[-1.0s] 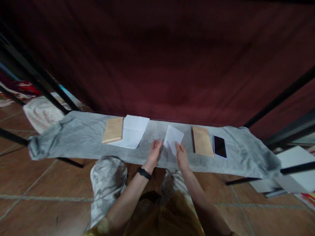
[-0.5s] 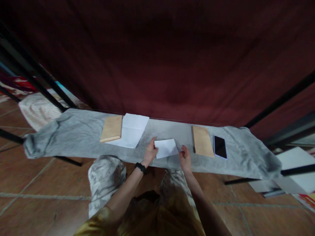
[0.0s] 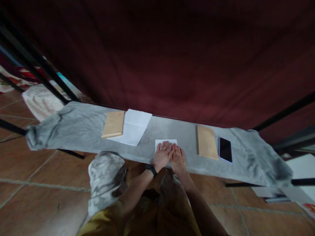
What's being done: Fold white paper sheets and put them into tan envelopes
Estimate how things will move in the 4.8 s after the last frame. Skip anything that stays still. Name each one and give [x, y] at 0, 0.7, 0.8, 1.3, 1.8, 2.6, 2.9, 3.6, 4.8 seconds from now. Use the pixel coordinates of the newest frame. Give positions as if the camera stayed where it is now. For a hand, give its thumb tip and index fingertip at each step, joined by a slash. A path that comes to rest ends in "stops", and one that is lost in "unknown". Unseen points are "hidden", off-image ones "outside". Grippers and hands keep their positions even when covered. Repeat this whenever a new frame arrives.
folded white paper: [166, 146] [166, 148] [167, 148] [166, 148] [165, 148] [171, 144] [170, 149] stops
tan envelope: [114, 123] [114, 123] [114, 123] [114, 123] [114, 123] [114, 123] [114, 123] [113, 124] [141, 150]
left hand: [171, 152]/[171, 144] [166, 155]/[165, 145] [167, 155]/[165, 145] [161, 151]/[157, 143] unknown
right hand: [172, 155]/[172, 147] [168, 152]/[168, 144] [169, 152]/[170, 144] [171, 151]/[174, 143] [170, 154]/[170, 146] [172, 148]/[170, 145] [177, 149]/[178, 145] [179, 152]/[180, 146] [150, 160]/[148, 157]

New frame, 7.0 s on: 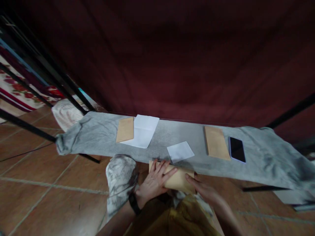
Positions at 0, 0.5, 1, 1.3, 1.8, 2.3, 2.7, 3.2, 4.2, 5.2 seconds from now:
tan envelope: [172, 176] [169, 170] [159, 161] [159, 161] [159, 162] [160, 163] [166, 161] [168, 162] [176, 144] [174, 140]
left hand: [167, 188]/[176, 169] [165, 177]/[173, 162] [158, 171]/[158, 152] [158, 171]/[157, 153] [158, 172]/[157, 153] [160, 173]/[160, 153] [165, 172]/[166, 152] [166, 172]/[169, 152] [164, 160]/[156, 149] [170, 147]/[170, 140]
right hand: [187, 176]/[183, 174] [190, 164]/[184, 166] [188, 153]/[190, 150] [193, 151]/[193, 151] [197, 152]/[197, 154] [192, 157]/[192, 161] [184, 162]/[184, 166] [184, 159]/[184, 156] [191, 153]/[189, 153] [186, 152]/[182, 147]

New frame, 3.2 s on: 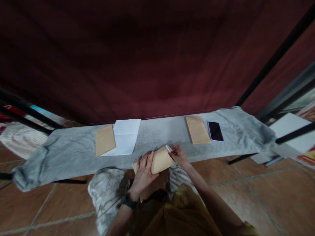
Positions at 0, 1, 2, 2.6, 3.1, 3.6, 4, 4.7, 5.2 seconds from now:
tan envelope: [155, 162] [159, 142] [158, 139] [158, 138] [158, 138] [158, 140] stops
left hand: [155, 172]/[153, 153] [149, 162]/[140, 154] [155, 146]/[154, 139] [157, 155]/[158, 149] [158, 153]/[159, 147] [163, 130]/[163, 125] [166, 139]/[167, 133] [167, 158]/[169, 150] [167, 160]/[170, 152]
right hand: [170, 154]/[170, 152] [174, 148]/[173, 148] [171, 147]/[167, 144] [169, 149]/[165, 145] [169, 149]/[164, 145] [168, 149]/[164, 144] [168, 149]/[164, 146] [163, 142]/[159, 138] [160, 138]/[159, 131]

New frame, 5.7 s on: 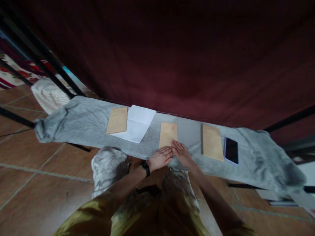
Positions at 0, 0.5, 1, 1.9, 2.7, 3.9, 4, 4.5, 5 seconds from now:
tan envelope: [168, 138] [169, 137] [170, 138] [170, 138] [175, 132] [169, 137] stops
left hand: [172, 160]/[176, 154] [168, 154]/[173, 152] [171, 145]/[174, 139] [168, 149]/[168, 141] [172, 146]/[171, 137] [177, 134]/[177, 126] [177, 136]/[177, 129] [176, 154]/[179, 144] [174, 166]/[176, 153]
right hand: [174, 150]/[171, 144] [177, 155]/[173, 149] [169, 163]/[168, 153] [169, 164]/[168, 152] [181, 146]/[174, 145] [175, 158]/[174, 149] [175, 158]/[174, 149] [176, 159]/[174, 152] [181, 156]/[178, 149]

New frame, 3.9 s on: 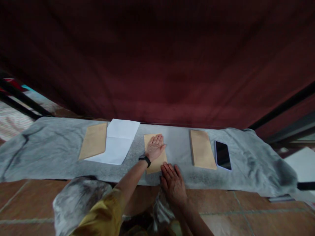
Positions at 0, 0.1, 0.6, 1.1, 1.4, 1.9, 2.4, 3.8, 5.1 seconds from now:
tan envelope: [156, 153] [155, 153] [155, 152] [156, 153] [155, 151] [181, 145] [203, 148] stops
white paper sheet: [118, 141] [118, 141] [118, 141] [118, 141] [118, 141] [118, 141] [118, 141] [124, 142] [157, 152]
left hand: [165, 146]/[164, 137] [165, 149]/[164, 141] [165, 171]/[167, 158] [163, 188]/[163, 172] [162, 185]/[163, 171] [153, 192]/[157, 180] [144, 197]/[154, 188] [121, 167]/[121, 167] [157, 174]/[159, 162]
right hand: [163, 178]/[161, 167] [163, 178]/[161, 167] [165, 178]/[162, 169] [169, 174]/[165, 165] [167, 167]/[167, 163] [195, 160]/[195, 157] [216, 165]/[217, 165] [182, 173]/[179, 165] [158, 165]/[158, 156]

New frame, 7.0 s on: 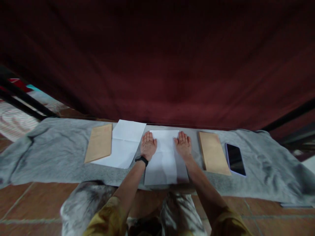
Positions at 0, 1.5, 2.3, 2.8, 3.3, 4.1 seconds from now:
white paper sheet: [165, 155] [166, 157] [167, 164] [167, 158] stops
left hand: [155, 140]/[150, 133] [149, 185]/[154, 177] [144, 183]/[145, 171] [150, 166]/[146, 153] [165, 166]/[166, 154] [164, 165]/[157, 153]
right hand: [176, 139]/[180, 133] [189, 175]/[185, 166] [188, 174]/[185, 171] [188, 167]/[187, 166] [168, 163]/[167, 154] [180, 163]/[184, 152]

